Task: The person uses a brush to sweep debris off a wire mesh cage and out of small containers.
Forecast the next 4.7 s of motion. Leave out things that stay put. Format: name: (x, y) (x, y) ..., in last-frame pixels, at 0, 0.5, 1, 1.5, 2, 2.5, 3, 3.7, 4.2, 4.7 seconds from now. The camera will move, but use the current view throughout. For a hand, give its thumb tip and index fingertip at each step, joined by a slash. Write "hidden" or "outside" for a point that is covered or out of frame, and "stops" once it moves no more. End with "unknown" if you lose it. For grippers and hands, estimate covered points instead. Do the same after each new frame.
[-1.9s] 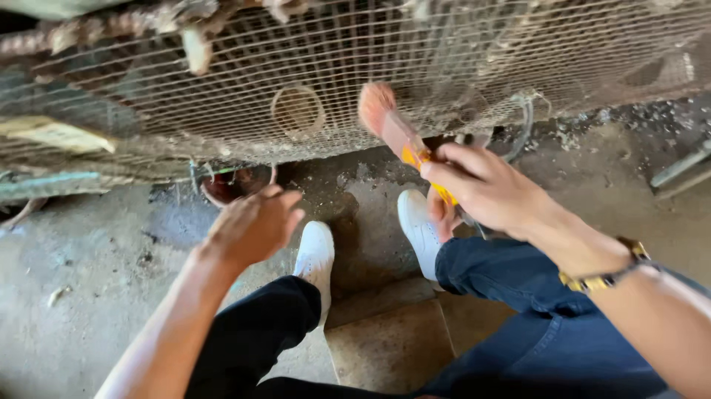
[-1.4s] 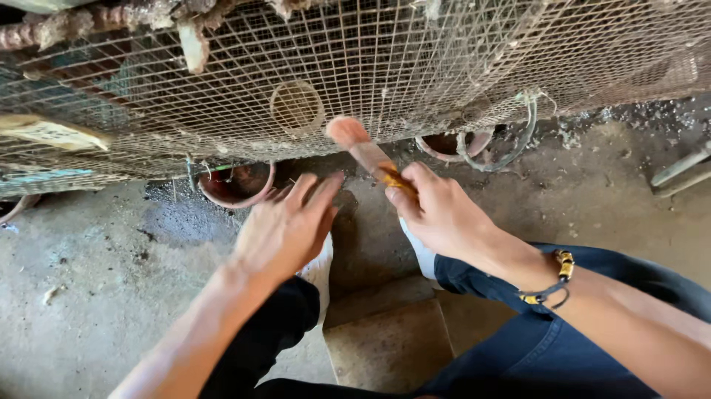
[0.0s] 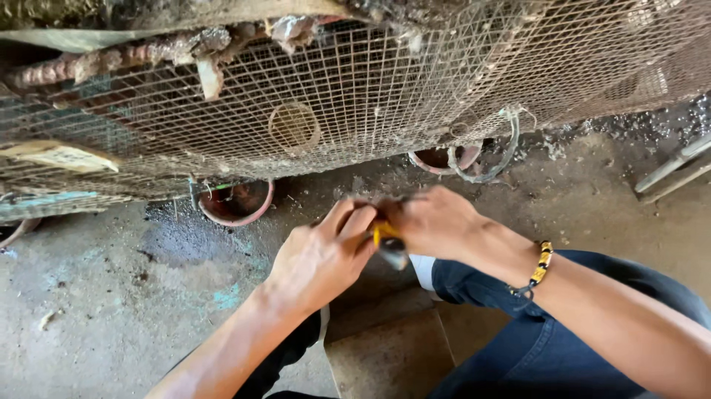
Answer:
paintbrush with yellow and black handle: (384, 231) (384, 237) (345, 211) (343, 196) (365, 185) (356, 203) (377, 227) (376, 196) (387, 217) (365, 197)
left hand: (382, 239)/(381, 217) (371, 239)/(363, 231) (327, 208)/(339, 191) (349, 193)/(348, 171) (360, 196)/(355, 156) (326, 192)/(310, 196) (340, 191)/(349, 188) (358, 219)/(359, 192) (316, 218)/(311, 189) (360, 238)/(353, 187)
right hand: (395, 232)/(399, 227) (386, 230)/(385, 215) (385, 184)/(414, 189) (384, 178)/(422, 192) (377, 202)/(376, 198) (433, 144)/(399, 174) (373, 224)/(367, 196) (388, 211)/(360, 168) (376, 193)/(374, 189) (381, 174)/(366, 168)

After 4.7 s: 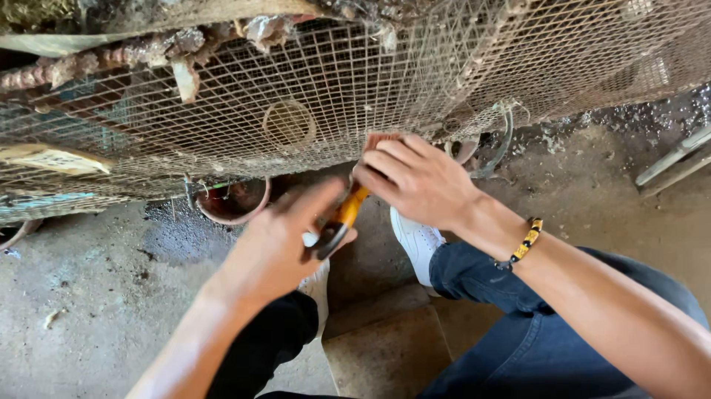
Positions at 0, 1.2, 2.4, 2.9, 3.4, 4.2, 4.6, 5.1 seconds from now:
paintbrush with yellow and black handle: (355, 195) (337, 180) (353, 163) (370, 223) (379, 194) (381, 188) (389, 183) (393, 183)
left hand: (351, 237)/(343, 185) (327, 225)/(326, 189) (342, 221)/(341, 181) (377, 257)/(367, 241) (302, 252)/(295, 223) (293, 253)/(288, 224) (294, 250)/(288, 224) (294, 251)/(286, 230)
right hand: (373, 172)/(357, 166) (363, 167)/(349, 128) (429, 135)/(432, 105) (362, 222)/(371, 220) (378, 182)/(377, 175) (362, 174)/(362, 171) (380, 174)/(372, 165) (387, 172)/(388, 175)

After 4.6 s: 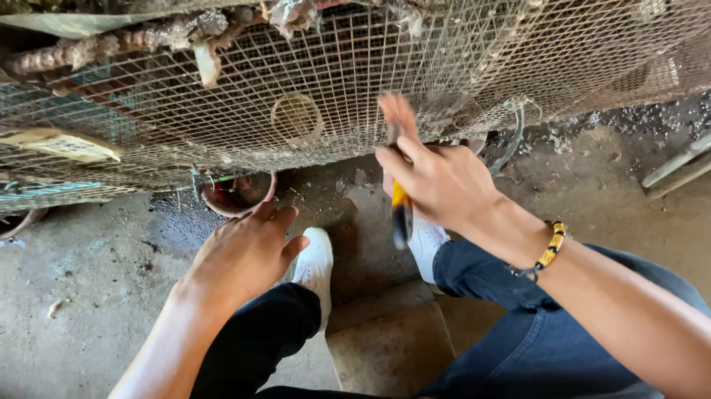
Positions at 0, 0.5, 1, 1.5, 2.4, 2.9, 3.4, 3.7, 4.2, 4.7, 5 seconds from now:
paintbrush with yellow and black handle: (399, 175) (402, 175) (415, 161) (404, 171) (416, 171) (386, 188) (348, 180) (342, 180) (340, 167) (367, 164) (359, 165)
left hand: (301, 241)/(295, 216) (300, 242)/(292, 221) (302, 244)/(293, 217) (306, 240)/(296, 217) (305, 244)/(298, 215) (384, 236)/(386, 194) (355, 218)/(353, 197) (351, 215)/(350, 203) (342, 199)/(344, 189) (358, 200)/(367, 189) (353, 197)/(362, 190)
right hand: (390, 167)/(382, 156) (396, 164)/(398, 168) (397, 161)/(411, 154) (386, 171)/(402, 159) (412, 162)/(422, 161) (387, 193)/(389, 192) (390, 214)/(391, 172) (420, 172)/(418, 126) (426, 178)/(421, 134) (427, 180)/(422, 138) (427, 182)/(423, 140)

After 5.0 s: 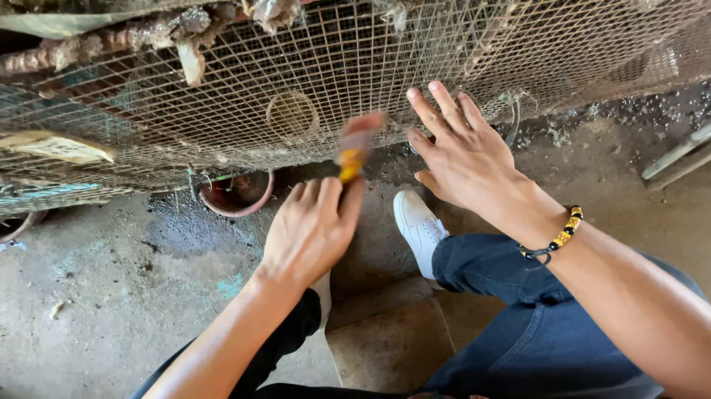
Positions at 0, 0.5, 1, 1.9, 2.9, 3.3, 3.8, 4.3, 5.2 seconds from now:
paintbrush with yellow and black handle: (351, 162) (324, 166) (326, 151) (345, 170) (346, 181) (322, 180) (263, 202) (402, 173) (422, 170)
left hand: (346, 194)/(355, 187) (337, 195)/(336, 179) (310, 178)/(333, 135) (326, 199)/(317, 188) (363, 208)/(356, 196) (327, 217)/(316, 193) (277, 221)/(260, 203) (401, 211)/(394, 180) (442, 223)/(423, 177)
right hand: (421, 178)/(416, 136) (420, 180)/(416, 139) (418, 179)/(411, 132) (448, 108)/(435, 73) (436, 123)/(433, 87) (441, 126)/(437, 90) (442, 126)/(437, 90) (443, 123)/(438, 91) (426, 185)/(438, 193)

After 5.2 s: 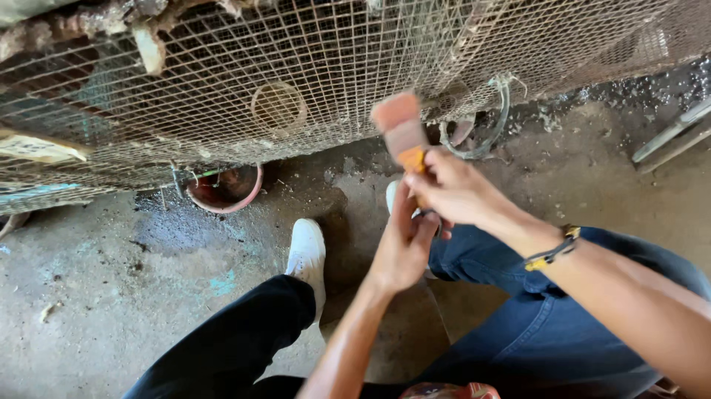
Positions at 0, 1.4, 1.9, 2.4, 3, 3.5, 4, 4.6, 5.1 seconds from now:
paintbrush with yellow and black handle: (413, 161) (444, 128) (420, 98) (412, 140) (397, 150) (408, 167) (395, 150) stops
left hand: (434, 214)/(415, 167) (253, 205)/(251, 189) (242, 205)/(241, 188) (243, 208)/(242, 189) (259, 207)/(255, 191) (255, 211)/(253, 199) stops
right hand: (417, 176)/(430, 184) (465, 139)/(458, 140) (435, 114)/(430, 112) (429, 160)/(428, 168) (394, 166)/(395, 174) (401, 175)/(405, 185) (391, 169)/(398, 160) (392, 168)/(393, 167) (389, 170)/(389, 169)

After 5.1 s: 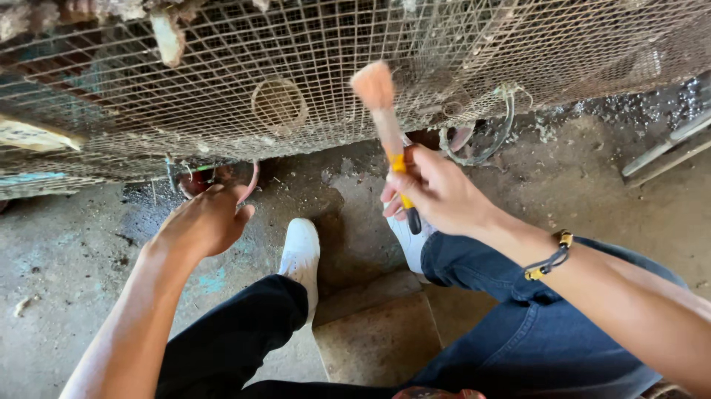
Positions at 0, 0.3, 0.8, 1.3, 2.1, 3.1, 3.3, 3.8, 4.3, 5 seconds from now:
paintbrush with yellow and black handle: (397, 158) (397, 161) (397, 169) (399, 158) (409, 152) (385, 179) (390, 160) (471, 129) (482, 124) (502, 119)
left hand: (249, 207)/(246, 198) (250, 207)/(245, 201) (249, 207)/(243, 201) (249, 205)/(244, 196) (249, 211)/(243, 199) (277, 221)/(275, 212) (283, 219)/(282, 212) (260, 212)/(258, 194) (260, 210)/(254, 191) (257, 209)/(251, 191)
right hand: (391, 176)/(391, 174) (389, 176)/(391, 186) (398, 193)/(407, 193) (398, 175)/(397, 186) (407, 159)/(405, 180) (382, 189)/(386, 213) (401, 180)/(408, 170) (476, 150)/(488, 163) (489, 144)/(506, 173) (506, 137)/(524, 167)

